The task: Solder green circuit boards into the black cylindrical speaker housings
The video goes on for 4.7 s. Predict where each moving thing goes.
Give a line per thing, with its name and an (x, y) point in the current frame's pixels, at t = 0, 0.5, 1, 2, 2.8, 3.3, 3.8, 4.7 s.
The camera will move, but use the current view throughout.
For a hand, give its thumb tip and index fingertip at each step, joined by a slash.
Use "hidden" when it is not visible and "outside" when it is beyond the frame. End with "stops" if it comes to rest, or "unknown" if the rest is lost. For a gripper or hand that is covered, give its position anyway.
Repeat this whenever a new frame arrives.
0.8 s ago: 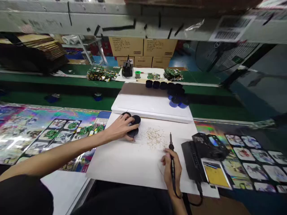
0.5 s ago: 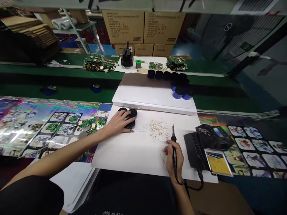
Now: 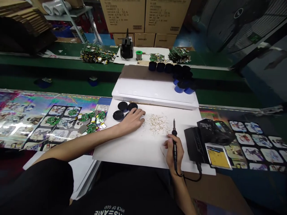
black and blue cylindrical speaker housing: (118, 115) (118, 115) (118, 115) (118, 115) (118, 115) (118, 115) (118, 116) (120, 126)
left hand: (141, 120)/(139, 121) (142, 119)/(139, 121) (143, 121)/(140, 122) (139, 122)/(140, 122) (143, 120)/(145, 120) (129, 100)/(127, 105) (119, 122)/(117, 111) (87, 128)/(83, 129)

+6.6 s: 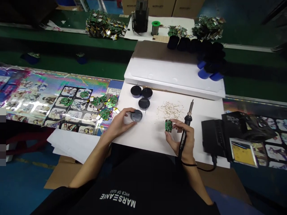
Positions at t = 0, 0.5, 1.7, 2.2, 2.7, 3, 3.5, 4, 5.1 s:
black soldering iron: (186, 129) (177, 130) (172, 125) (189, 131) (190, 141) (186, 140) (185, 139) (191, 140) (186, 144)
black and blue cylindrical speaker housing: (136, 116) (157, 124) (157, 124) (158, 124) stops
round green circuit board: (169, 125) (163, 128) (157, 126) (159, 126) stops
left hand: (136, 123)/(135, 111) (156, 126)/(157, 124) (157, 125)/(155, 125) (155, 127)/(155, 128) (154, 127)/(154, 128) (154, 127)/(155, 128) (154, 127)/(154, 129) (154, 127)/(154, 129) (156, 128)/(157, 129)
right hand: (166, 131)/(176, 124) (162, 133)/(167, 124) (158, 126)/(164, 122) (189, 129)/(188, 118) (180, 136)/(182, 134) (176, 137)/(177, 134) (176, 135)/(176, 133) (185, 133)/(186, 132) (185, 142)/(182, 133)

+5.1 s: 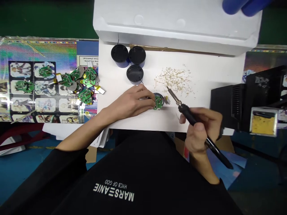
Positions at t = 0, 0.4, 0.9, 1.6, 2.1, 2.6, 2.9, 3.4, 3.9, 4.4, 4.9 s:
black soldering iron: (197, 125) (192, 146) (188, 145) (188, 145) (210, 147) (214, 130) (214, 116) (187, 105) (199, 112) (193, 110) (196, 110)
black and blue cylindrical speaker housing: (158, 100) (158, 99) (157, 99) (157, 100) (159, 102) (167, 104) (163, 117) outside hidden hidden hidden
round green circuit board: (158, 103) (158, 102) (158, 102) (158, 103) (160, 104) (169, 105) (166, 119) outside hidden hidden hidden
round green circuit board: hidden hidden hidden hidden hidden hidden hidden hidden (89, 77) (82, 70) (106, 75)
left hand: (154, 108)/(155, 108) (154, 107)/(154, 107) (154, 107)/(155, 108) (154, 107)/(154, 108) (153, 107)/(154, 108) (154, 113)/(155, 107) (147, 122)/(145, 118) (58, 10)/(42, 9) (87, 65)/(88, 63) (85, 76)/(79, 70) (134, 83)/(130, 80)
right hand: (195, 124)/(191, 111) (176, 132)/(181, 132) (172, 132)/(177, 131) (172, 130)/(177, 131) (192, 132)/(197, 132) (199, 121)/(215, 119) (199, 111)/(202, 103) (175, 102)/(175, 97) (191, 109)/(190, 102) (188, 103)/(189, 97) (189, 103)/(194, 97)

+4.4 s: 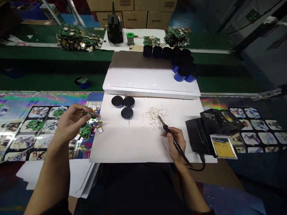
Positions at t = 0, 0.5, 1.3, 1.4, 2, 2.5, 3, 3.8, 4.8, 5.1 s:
black soldering iron: (173, 139) (175, 139) (158, 132) (159, 132) (167, 131) (169, 134) (154, 135) (158, 133) stops
black and blue cylindrical speaker housing: (127, 113) (128, 113) (141, 139) (140, 140) (140, 140) (141, 139) (139, 134) stops
round green circuit board: (91, 113) (107, 117) (132, 122) (140, 119) (151, 125) (154, 134) (142, 137) stops
left hand: (92, 117)/(89, 114) (127, 120)/(124, 117) (136, 115)/(134, 114) (147, 117)/(144, 115) (150, 125)/(142, 123) (144, 151)/(143, 126) (134, 137)/(133, 135) (141, 137)/(141, 137) stops
right hand: (168, 133)/(168, 128) (169, 134)/(171, 128) (139, 138)/(148, 132) (142, 132)/(151, 128) (147, 134)/(157, 127) (152, 141)/(159, 132) (143, 143)/(143, 135) (146, 139)/(147, 134) (145, 136)/(149, 132) (145, 138)/(149, 132)

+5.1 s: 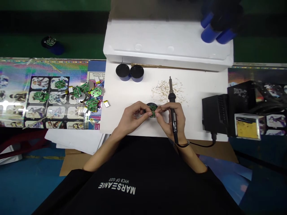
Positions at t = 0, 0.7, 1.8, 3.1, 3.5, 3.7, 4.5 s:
black soldering iron: (173, 108) (174, 108) (173, 109) (198, 117) (189, 122) (187, 122) hidden
right hand: (156, 113)/(162, 107) (156, 112)/(164, 108) (155, 113)/(162, 108) (189, 112)/(188, 111) (176, 120)/(176, 117) (174, 120)/(174, 117) unknown

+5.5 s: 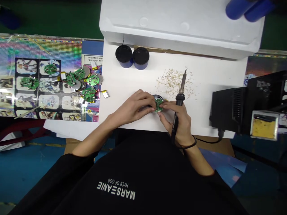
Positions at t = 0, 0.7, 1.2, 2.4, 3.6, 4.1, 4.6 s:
black soldering iron: (178, 107) (198, 148) (193, 145) (196, 144) (220, 113) (198, 110) (203, 111)
black and blue cylindrical speaker housing: (157, 102) (159, 102) (159, 102) (159, 102) (156, 103) (70, 40) (75, 12)
round green circuit board: (158, 105) (160, 104) (160, 104) (160, 104) (159, 104) (64, 36) (73, 2)
left hand: (155, 110)/(155, 110) (156, 108)/(156, 109) (156, 108)/(156, 110) (156, 108)/(157, 110) (155, 112)/(155, 110) (77, 59)/(67, 44) (81, 10)/(69, 6)
right hand: (160, 113)/(162, 106) (186, 138)/(189, 131) (179, 133)/(179, 129) (181, 131)/(181, 130) (214, 104)/(215, 100) (191, 102)/(192, 96) (197, 102)/(197, 98)

